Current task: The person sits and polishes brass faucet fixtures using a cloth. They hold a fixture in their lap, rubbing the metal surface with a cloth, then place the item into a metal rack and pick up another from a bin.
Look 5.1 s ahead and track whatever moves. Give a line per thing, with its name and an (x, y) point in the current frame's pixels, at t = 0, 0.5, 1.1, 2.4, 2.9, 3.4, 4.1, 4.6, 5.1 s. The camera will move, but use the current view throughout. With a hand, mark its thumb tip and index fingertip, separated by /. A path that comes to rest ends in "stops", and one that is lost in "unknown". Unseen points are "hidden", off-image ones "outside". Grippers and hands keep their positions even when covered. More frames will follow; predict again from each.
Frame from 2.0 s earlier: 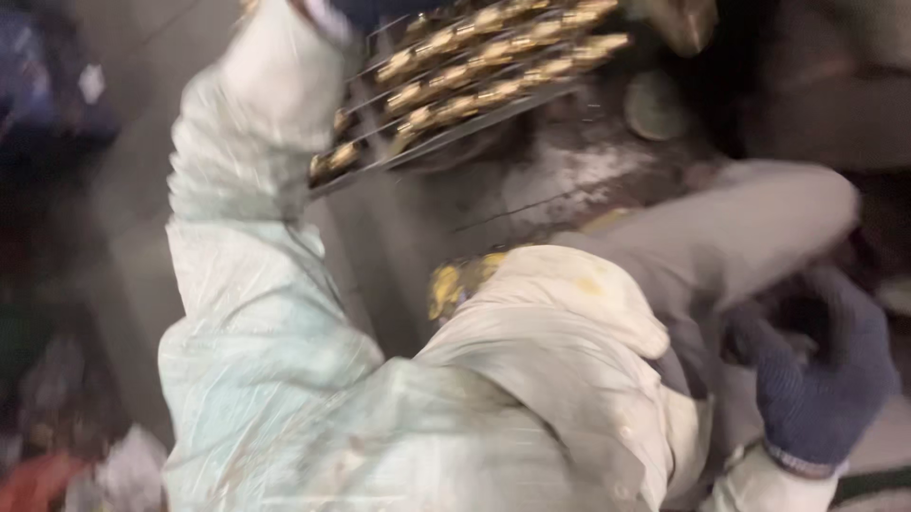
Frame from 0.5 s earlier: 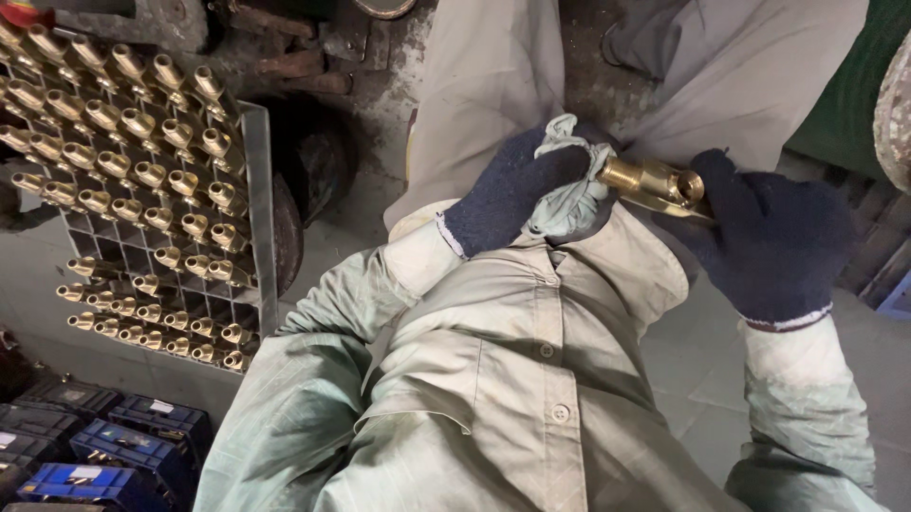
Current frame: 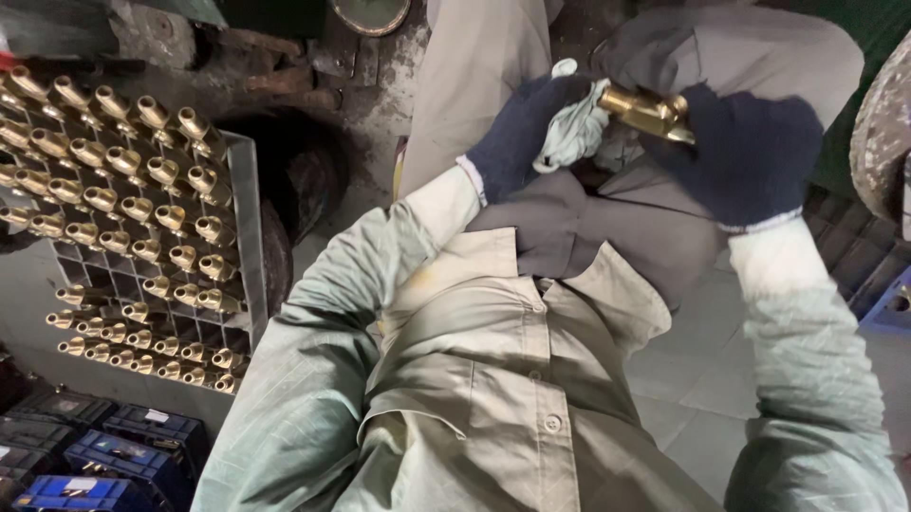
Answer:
brass faucet fixture: (645, 112) (667, 31) (666, 34) (659, 120) (623, 243) (607, 266) (608, 247) (613, 244) (621, 235)
pale green cloth: (574, 128) (599, 52) (598, 55) (570, 138) (536, 236) (531, 235) (526, 229) (531, 237) (540, 234)
left hand: (579, 83)/(596, 91) (600, 5)/(619, 42) (588, 15)/(606, 39) (568, 91)/(580, 91) (537, 209)/(567, 204) (539, 251)/(565, 218) (547, 227)/(560, 211) (533, 198)/(563, 202) (548, 197)/(575, 203)
right hand: (647, 139)/(696, 116) (681, 69)/(719, 40) (660, 60)/(694, 18) (658, 156)/(684, 113) (621, 257)/(689, 246) (623, 294)/(633, 284) (605, 267)/(645, 221) (616, 269)/(650, 218) (627, 250)/(678, 203)

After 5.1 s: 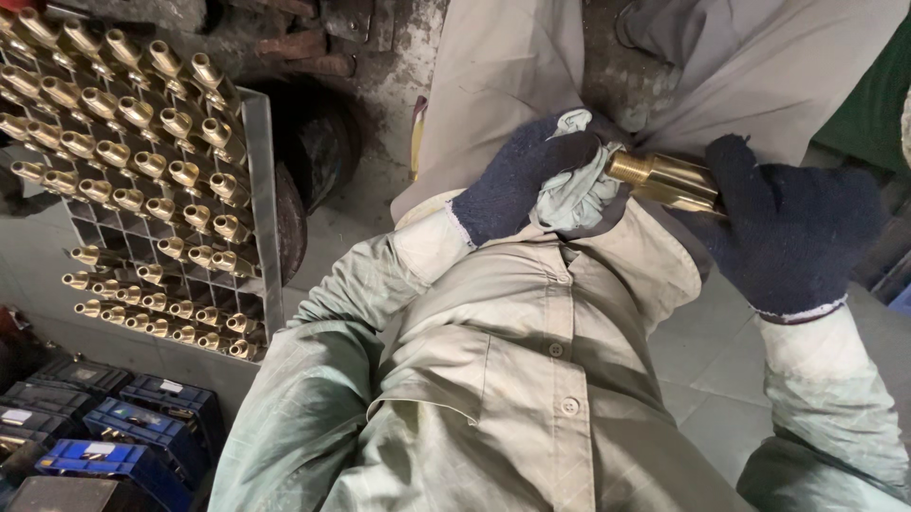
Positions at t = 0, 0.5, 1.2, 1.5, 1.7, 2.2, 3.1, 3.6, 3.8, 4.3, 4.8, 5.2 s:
brass faucet fixture: (665, 182) (627, 191) (621, 219) (663, 206) (678, 143) outside outside outside outside (668, 168) (617, 207) (607, 205)
pale green cloth: (576, 182) (545, 184) (535, 217) (572, 202) (590, 155) (626, 12) (626, 10) (626, 11) (624, 12) (579, 156) (535, 196) (506, 177)
left hand: (587, 141)/(615, 149) (554, 134)/(589, 139) (538, 183)/(569, 183) (575, 159)/(606, 166) (595, 101)/(622, 120) outside outside outside outside (590, 105)/(624, 118) (539, 154)/(569, 155) (547, 200)/(536, 168)
right hand: (669, 199)/(729, 147) (659, 222)/(630, 200) (625, 254)/(644, 187) (660, 225)/(694, 172) (684, 170)/(723, 112) (708, 22)/outside (707, 18)/outside (727, 7)/(722, 18) outside/(718, 19) (656, 207)/(687, 146) (604, 229)/(641, 185) (611, 211)/(659, 175)

